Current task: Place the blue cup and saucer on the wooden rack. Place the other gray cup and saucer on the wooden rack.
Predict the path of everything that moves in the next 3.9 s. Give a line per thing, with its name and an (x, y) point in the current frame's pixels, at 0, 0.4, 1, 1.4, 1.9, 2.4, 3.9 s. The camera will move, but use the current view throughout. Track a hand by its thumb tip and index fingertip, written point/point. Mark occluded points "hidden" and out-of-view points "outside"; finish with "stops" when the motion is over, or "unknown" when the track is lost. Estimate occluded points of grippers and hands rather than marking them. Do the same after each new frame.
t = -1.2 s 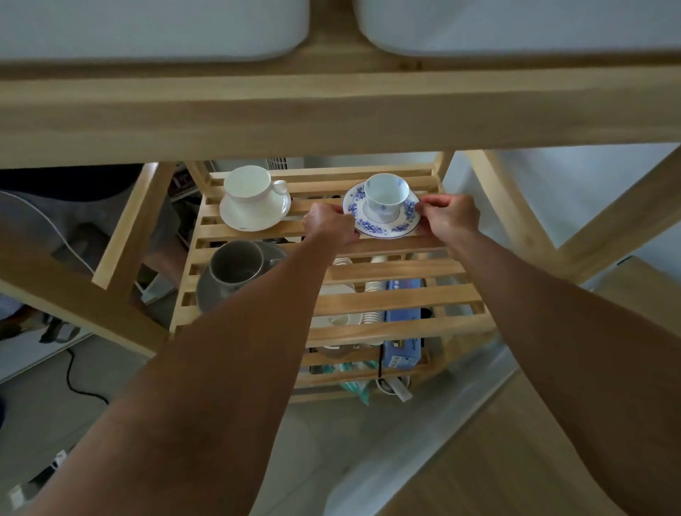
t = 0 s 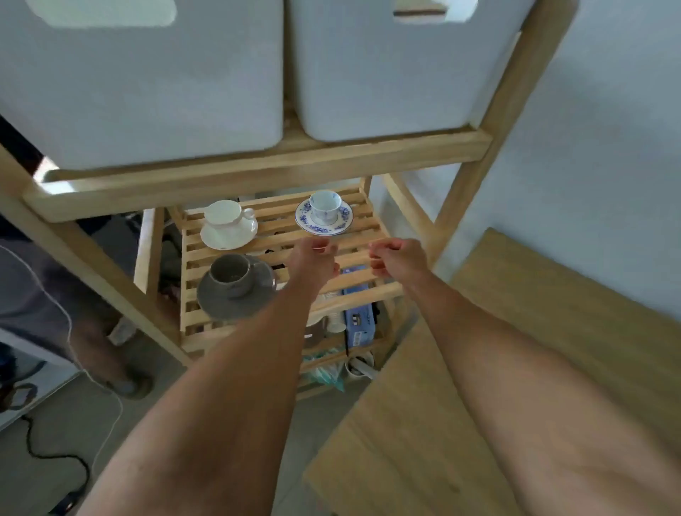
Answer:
gray cup and saucer: hidden hidden outside outside outside (541, 496) (346, 261)
left hand: (335, 242)/(335, 246) (447, 317)/(448, 323) outside outside outside (469, 461)/(472, 448) (318, 268)/(318, 260)
right hand: (372, 246)/(371, 249) (533, 335)/(530, 331) outside outside outside outside/(599, 510) (377, 256)/(377, 251)

